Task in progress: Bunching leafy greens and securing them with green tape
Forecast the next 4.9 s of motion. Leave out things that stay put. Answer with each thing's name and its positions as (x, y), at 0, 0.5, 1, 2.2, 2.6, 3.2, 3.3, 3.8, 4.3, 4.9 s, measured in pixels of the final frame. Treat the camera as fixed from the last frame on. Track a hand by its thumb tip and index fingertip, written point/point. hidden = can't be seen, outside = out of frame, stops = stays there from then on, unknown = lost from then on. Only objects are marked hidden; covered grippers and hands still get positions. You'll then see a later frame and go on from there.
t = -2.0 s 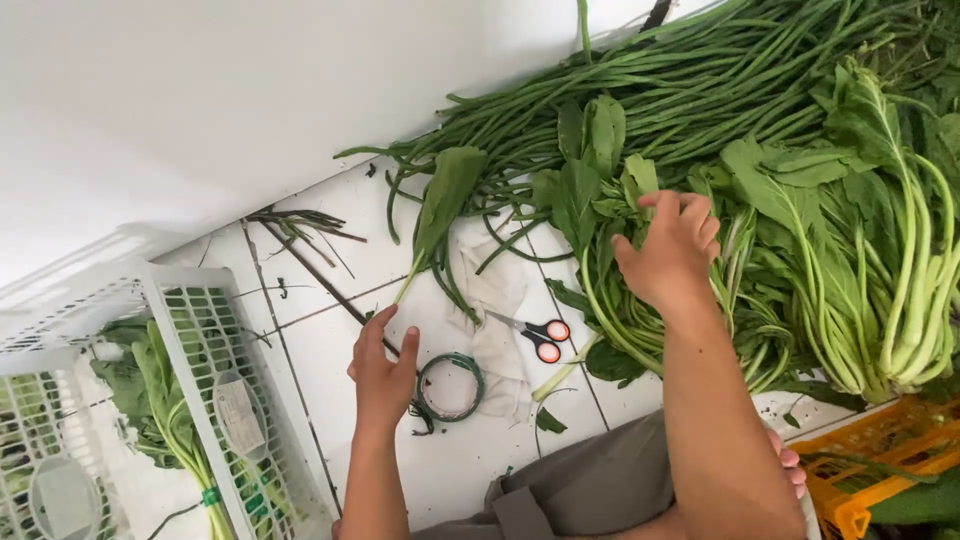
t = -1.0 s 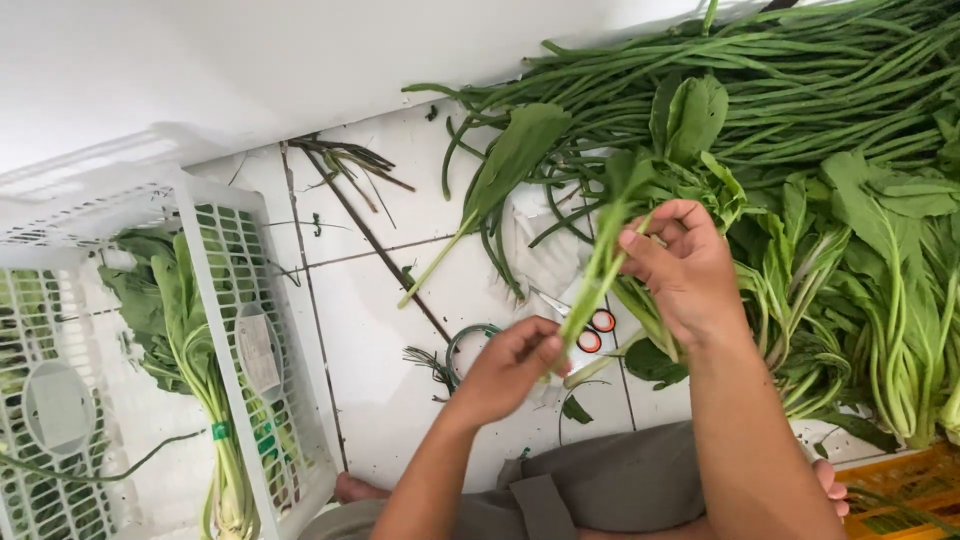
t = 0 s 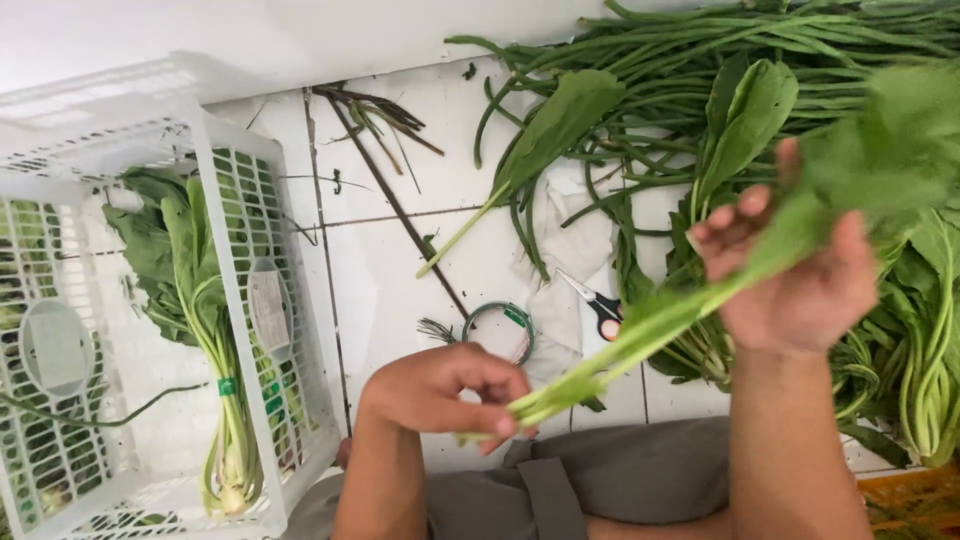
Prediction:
slender leafy green stalk: (698, 303) (336, 217) (444, 245) (397, 237) (371, 248) (423, 243) (410, 239) (382, 229) (395, 216) (452, 210)
roll of green tape: (498, 334) (498, 334) (498, 334) (492, 334) (467, 354) (467, 354) (467, 354) (467, 354) (467, 354) (470, 346)
black and orange scissors: (600, 307) (600, 307) (600, 307) (600, 307) hidden hidden hidden (608, 297) (576, 286) (613, 294)
left hand: (507, 432)/(521, 433) (445, 302)/(452, 264) (467, 258)/(477, 231) (401, 238)/(388, 212) (354, 239)/(372, 215) (445, 252)/(432, 208) (430, 244)/(416, 204) (411, 265)/(388, 214) (394, 237)/(379, 200) (459, 270)/(454, 267)
right hand: (849, 217)/(787, 138) (719, 200)/(717, 182) (523, 350)/(513, 337) (530, 347)/(535, 330) (558, 318)/(559, 304) (521, 329)/(522, 325) (544, 338)/(544, 314) (625, 323)/(632, 298) (570, 317)/(569, 296) (500, 348)/(521, 342)

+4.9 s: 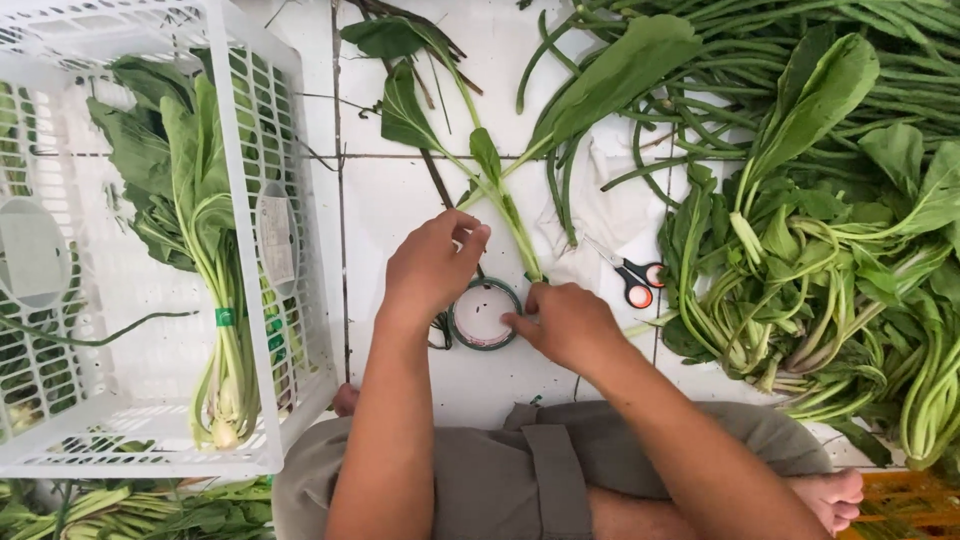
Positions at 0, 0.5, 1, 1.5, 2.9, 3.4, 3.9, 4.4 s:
roll of green tape: (486, 314) (571, 261) (583, 267) (569, 236) (559, 259) (556, 258) (550, 255) (537, 271)
left hand: (484, 232)/(474, 228) (552, 291)/(554, 287) (569, 335)/(586, 255) (563, 303)/(560, 219) (538, 268)/(536, 266) (536, 253)/(528, 255) (509, 230)/(508, 237) (485, 221)/(489, 227)
right hand: (515, 319)/(534, 315) (598, 239)/(597, 233) (596, 244)/(596, 227) (570, 297)/(575, 241) (565, 311)/(553, 297) (559, 305)/(551, 292) (549, 304)/(555, 296) (546, 318)/(552, 311)

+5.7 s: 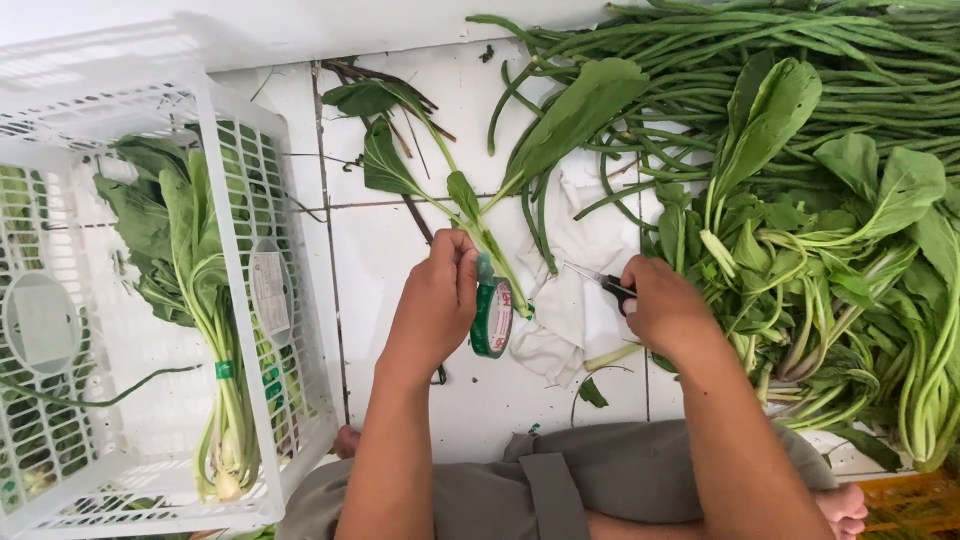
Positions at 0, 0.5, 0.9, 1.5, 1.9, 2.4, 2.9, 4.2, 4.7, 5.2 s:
roll of green tape: (492, 316) (499, 318) (509, 320) (523, 322) (518, 326) (525, 338) (529, 338) (469, 340) stops
black and orange scissors: (612, 285) (618, 277) (628, 279) (576, 333) (571, 334) (589, 334) (589, 323) (615, 276) stops
cut strip of green tape: hidden hidden hidden hidden hidden hidden hidden (509, 244) (524, 277) (525, 278)
left hand: (470, 252)/(473, 256) (478, 260)/(480, 265) (489, 271)/(485, 269) (501, 270)/(501, 277) (500, 272)/(501, 278) (507, 277)/(509, 286) (519, 283)/(520, 287) (486, 247)/(507, 256) (504, 264)/(543, 264) (504, 262)/(545, 264)
right hand: (629, 305)/(627, 286) (630, 305)/(634, 277) (636, 314)/(628, 280) (591, 366)/(580, 326) (589, 366)/(577, 330) (616, 369)/(604, 331) (613, 359)/(604, 322) (638, 303)/(642, 294) (574, 282)/(567, 255) (553, 296)/(550, 293)

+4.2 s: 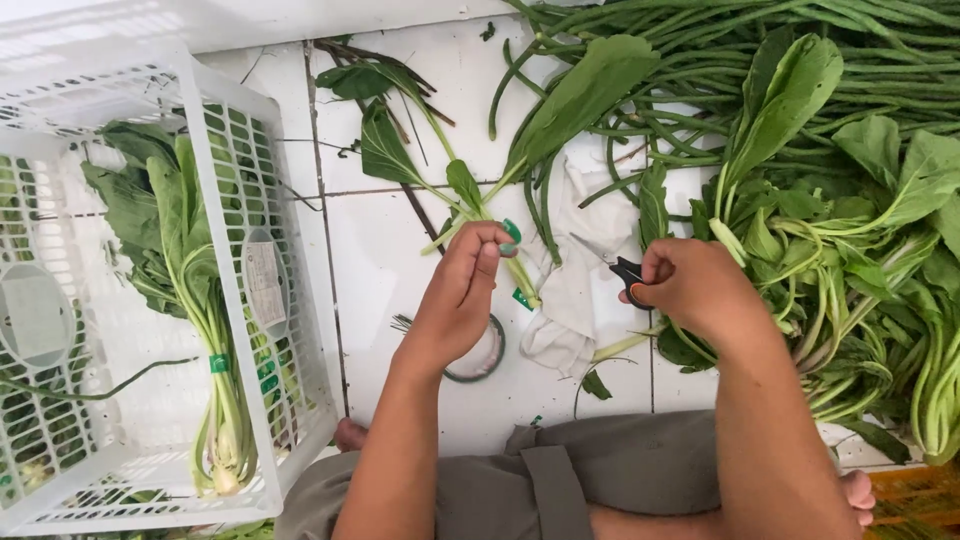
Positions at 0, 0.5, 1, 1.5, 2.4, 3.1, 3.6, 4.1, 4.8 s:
slender leafy green stalk: (463, 185) (463, 185) (463, 185) (463, 185) (482, 189) (448, 243) (471, 245) (475, 246) (476, 265)
cut strip of green tape: (510, 237) (526, 270) (527, 272) (608, 230) (583, 217) (583, 235) (568, 253) (556, 258) (553, 263)
left hand: (486, 240)/(508, 249) (505, 258)/(545, 258) (504, 256)/(547, 258) (469, 238)/(468, 257) (562, 267)/(529, 266) (519, 271)/(508, 256) (547, 291)/(535, 269) (550, 290)/(538, 272) (550, 282)/(536, 280)
right hand: (642, 296)/(647, 286) (577, 276)/(570, 247) (555, 290)/(552, 287) (622, 242)/(624, 242) (588, 237)/(587, 233) (598, 246)/(605, 243) (586, 259)/(587, 267) (580, 265)/(579, 268) (570, 281)/(563, 286)

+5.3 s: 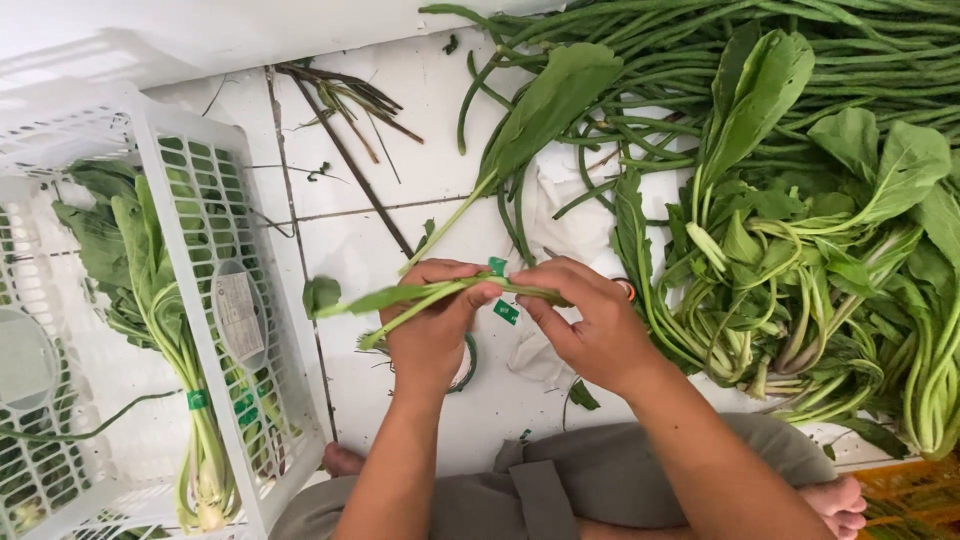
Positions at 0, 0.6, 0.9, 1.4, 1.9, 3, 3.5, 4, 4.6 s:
slender leafy green stalk: (442, 291) (455, 258) (459, 257) (453, 256) (448, 256) (425, 245) (595, 209) (611, 194) (167, 226)
cut strip of green tape: (497, 268) (515, 279) (522, 273) (517, 271) (518, 276) (486, 279) (535, 277) (597, 276) hidden
left hand: (500, 283)/(471, 278) (524, 291)/(512, 289) (522, 291)/(517, 302) (522, 291)/(513, 292) (524, 293)/(512, 296) (478, 270)/(492, 269) (463, 329)/(449, 292) (479, 322)/(464, 295) (143, 367)/(200, 323)
right hand: (526, 296)/(509, 276) (544, 286)/(536, 266) (534, 275)/(538, 266) (532, 276)/(529, 271) (534, 274)/(531, 276) (494, 312)/(503, 277) (567, 266)/(559, 250) (625, 262)/(586, 220) (544, 302)/(523, 251)

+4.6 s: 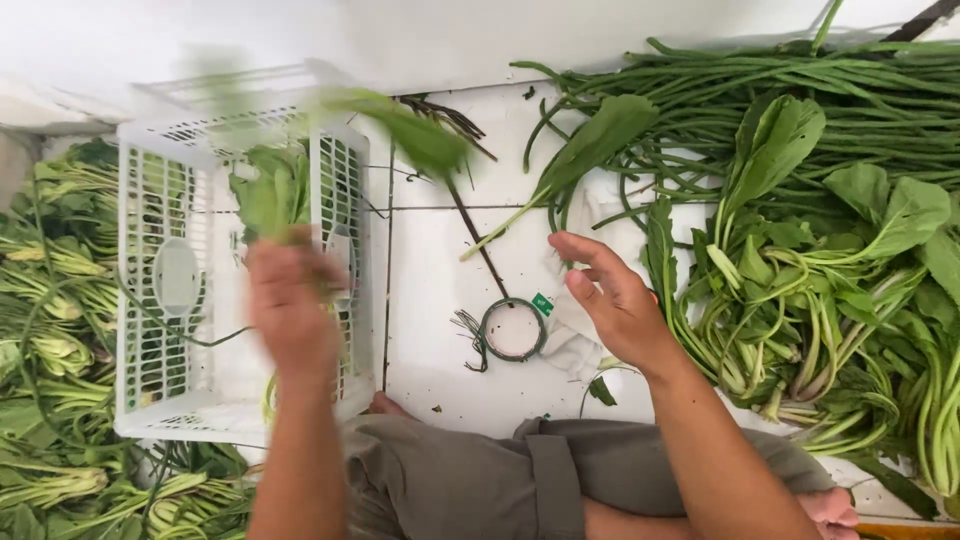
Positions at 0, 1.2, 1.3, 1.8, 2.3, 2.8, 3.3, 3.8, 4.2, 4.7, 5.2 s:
slender leafy green stalk: (307, 172) (273, 290) stops
single large leaf with long stem: (588, 150) (588, 150) (591, 138) (586, 128) (581, 145) stops
short leafy green stalk: hidden hidden hidden hidden hidden (793, 279) (909, 228) (664, 234) (533, 237) (425, 212) (435, 203)
leafy greens with purplish stems: hidden (834, 351) (834, 351) (834, 351) (828, 343) (821, 335) (814, 326) (713, 272) stops
left hand: (281, 249)/(318, 234) (491, 264)/(476, 245) (488, 265)/(482, 252) (463, 227)/(464, 222) (479, 233)/(456, 212) (486, 234)/(473, 213) (505, 237)/(501, 221) (536, 247)/(539, 252) (534, 262)/(560, 226) (421, 208)/(437, 190) (442, 221)/(455, 199)
right hand: (568, 273)/(558, 235) (630, 311)/(636, 296) (625, 308)/(634, 292) (621, 281)/(629, 264) (784, 263)/(810, 241) (734, 277)/(749, 265) outside outside (568, 291)/(580, 251) (537, 323)/(540, 305) (602, 309)/(606, 299)

